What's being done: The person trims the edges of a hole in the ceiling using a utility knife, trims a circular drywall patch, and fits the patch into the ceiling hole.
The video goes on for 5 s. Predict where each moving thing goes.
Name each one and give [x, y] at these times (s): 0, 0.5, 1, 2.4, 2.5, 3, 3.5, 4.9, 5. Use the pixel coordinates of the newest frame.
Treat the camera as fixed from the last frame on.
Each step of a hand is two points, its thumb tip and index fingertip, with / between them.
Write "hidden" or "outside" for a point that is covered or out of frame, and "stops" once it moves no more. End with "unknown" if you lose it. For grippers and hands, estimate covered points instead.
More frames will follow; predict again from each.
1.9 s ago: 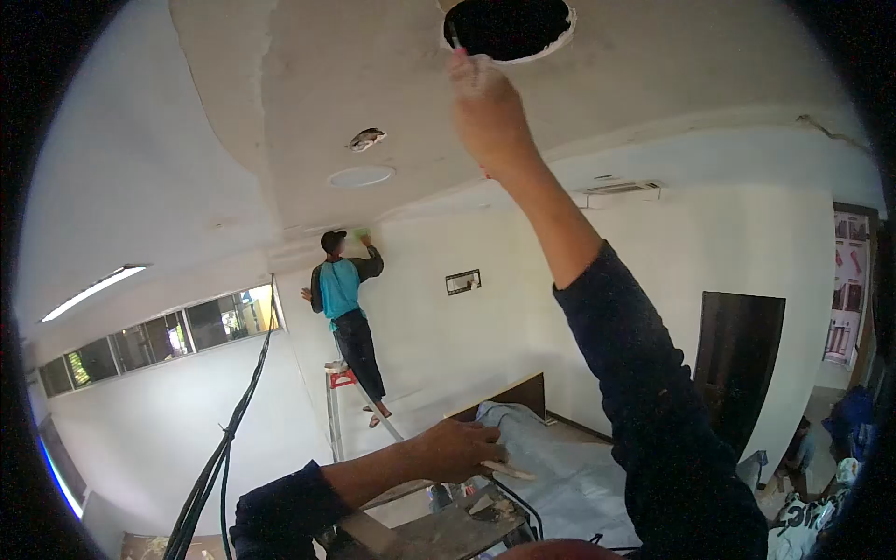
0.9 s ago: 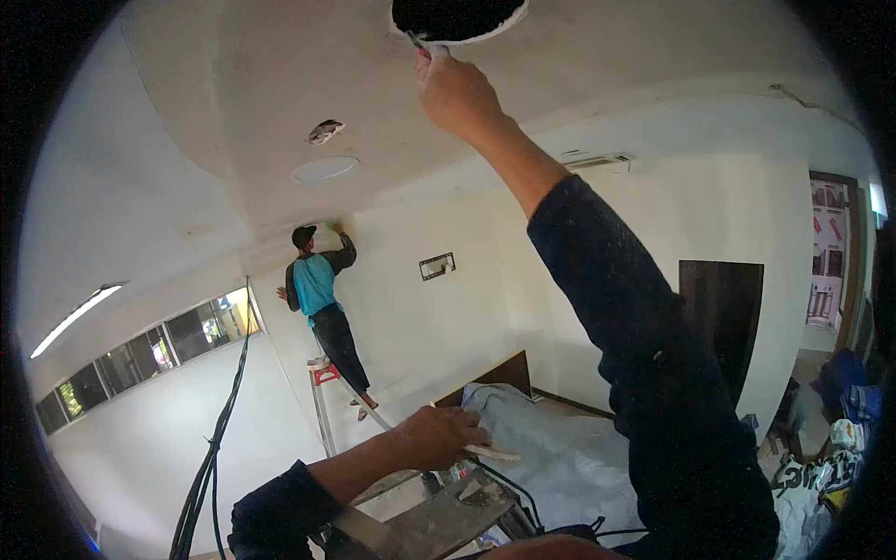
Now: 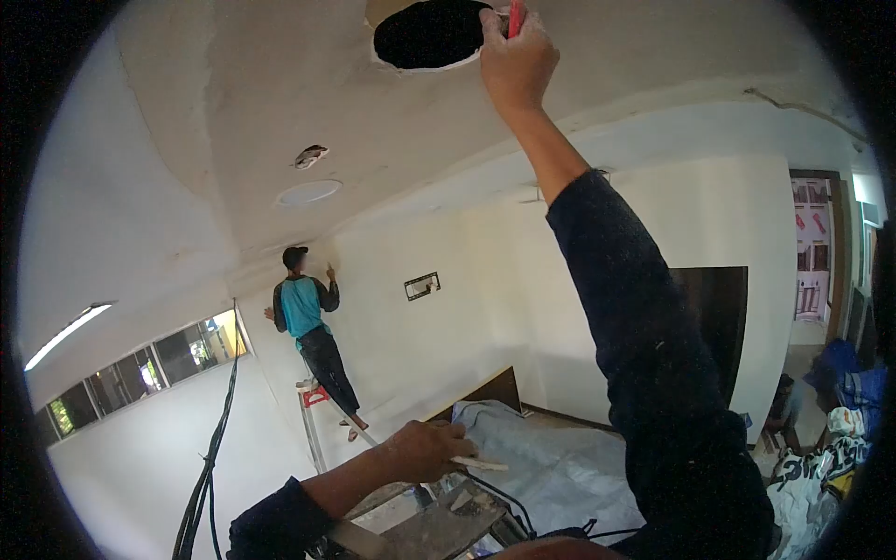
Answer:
red utility knife: [515, 24] [560, 233] [484, 142] [457, 73] [458, 77] [442, 76] [451, 81] [406, 75] [399, 76]
circular drywall patch: [469, 462] [428, 284] [391, 181] [318, 316] [311, 315] [304, 324] [264, 338] [296, 355] [299, 355]
left hand: [454, 468]/[471, 452] [415, 302]/[386, 273] [384, 185]/[359, 160] [312, 324]/[304, 304] [306, 322]/[297, 303] [298, 333]/[289, 313] [264, 339]/[256, 314] [292, 359]/[287, 334] [294, 360]/[290, 335]
right hand: [488, 12]/[506, 23] [526, 213]/[524, 211] [482, 99]/[470, 115] [468, 17]/[471, 24] [466, 21]/[471, 32] [448, 16]/[451, 27] [466, 18]/[454, 28] [396, 22]/[399, 34] [393, 25]/[396, 37]

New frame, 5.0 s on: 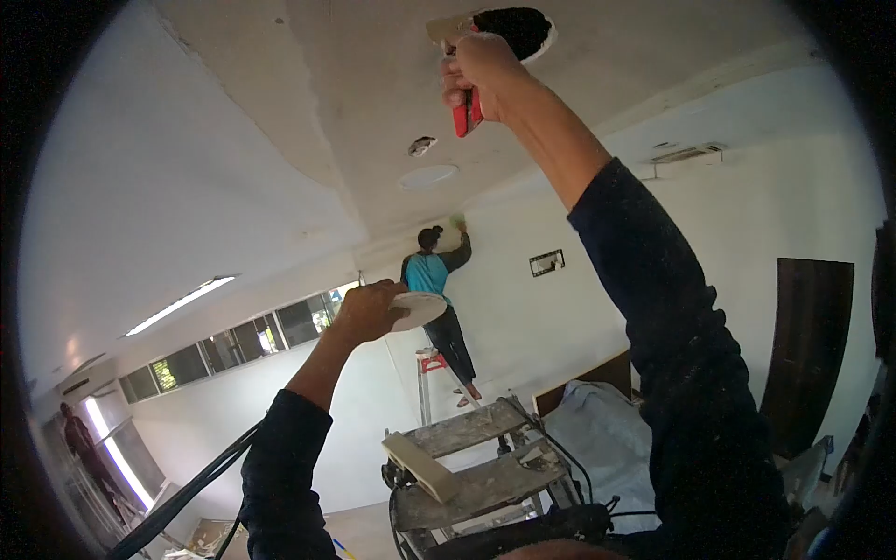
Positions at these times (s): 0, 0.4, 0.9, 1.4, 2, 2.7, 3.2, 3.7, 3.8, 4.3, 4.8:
red utility knife: [463, 84] [467, 89] [468, 90] [482, 97] [485, 86] [567, 118] [632, 154] [587, 83] [587, 78] [617, 98] [591, 74]
circular drywall patch: [409, 309] [417, 310] [415, 318] [436, 312] [449, 319] [464, 272] [520, 101] [515, 75] [516, 74] [540, 77] [501, 66]
left hand: [404, 313]/[402, 293] [415, 314]/[412, 294] [414, 323]/[409, 304] [431, 319]/[427, 298] [444, 323]/[443, 305] [461, 284]/[456, 266] [505, 100]/[487, 90] [480, 77]/[471, 88] [478, 73]/[474, 86] [521, 75]/[508, 71] [532, 59]/[466, 63]
right hand: [447, 45]/[452, 54] [439, 60]/[448, 68] [436, 48]/[448, 61] [460, 87]/[465, 88] [486, 90]/[497, 78] [707, 278]/[710, 269] [602, 124]/[605, 127] [549, 74]/[566, 76] [547, 69]/[568, 64] [585, 89]/[598, 70] [558, 79]/[570, 60]

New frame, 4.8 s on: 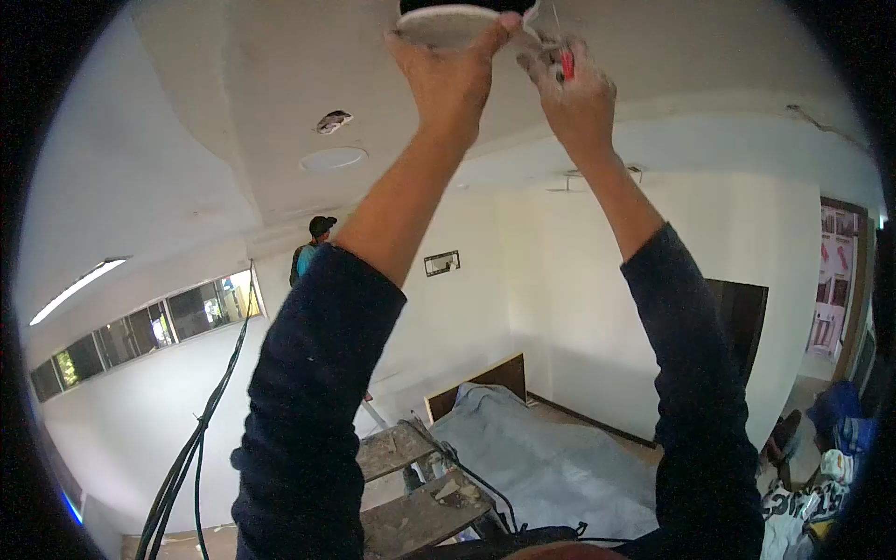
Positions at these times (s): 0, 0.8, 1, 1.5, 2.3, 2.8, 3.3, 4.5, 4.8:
red utility knife: [567, 64] [554, 36] [560, 30] [566, 38] [517, 79] [500, 87] [508, 87] [555, 29] [545, 34]
circular drywall patch: [463, 31] [461, 32] [465, 26] [469, 13] [469, 13] [472, 14] [457, 33] [462, 21] [454, 30]
left hand: [511, 26]/[420, 21] [408, 19]/[389, 13] [406, 24]/[388, 16] [404, 27]/[382, 27] [437, 0]/outside outside outside [414, 12]/[394, 12] [399, 20]/[380, 21]
right hand: [526, 61]/[545, 45] [533, 16]/[548, 9] [537, 14]/[550, 6] [526, 22]/[541, 14] [493, 43]/[500, 45] [478, 45]/[491, 54] [484, 55]/[491, 58] [523, 13]/[545, 17] [512, 19]/[533, 23]

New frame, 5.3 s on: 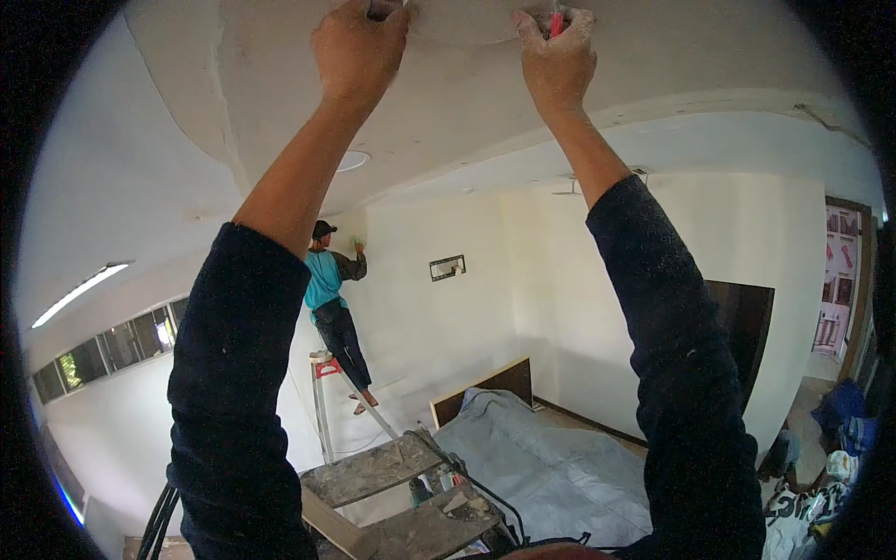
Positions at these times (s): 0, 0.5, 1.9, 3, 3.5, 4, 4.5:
red utility knife: [557, 27] [564, 33] [550, 62] [583, 22] [566, 16] [581, 30] [558, 5]
circular drywall patch: [462, 17] [472, 22] [474, 6] [484, 7] [480, 3] [484, 9] [466, 14]
left hand: [413, 15]/[395, 14] [415, 40]/[403, 49] [420, 20]/[407, 41] outside/[446, 17] [429, 18]/[417, 41] [422, 7]/[405, 3] [422, 25]/[404, 31]
right hand: [525, 19]/[552, 17] [515, 19]/[542, 19] [527, 4]/[533, 25] [528, 12]/[569, 17] [524, 7]/[563, 12] [531, 13]/[561, 10] outside

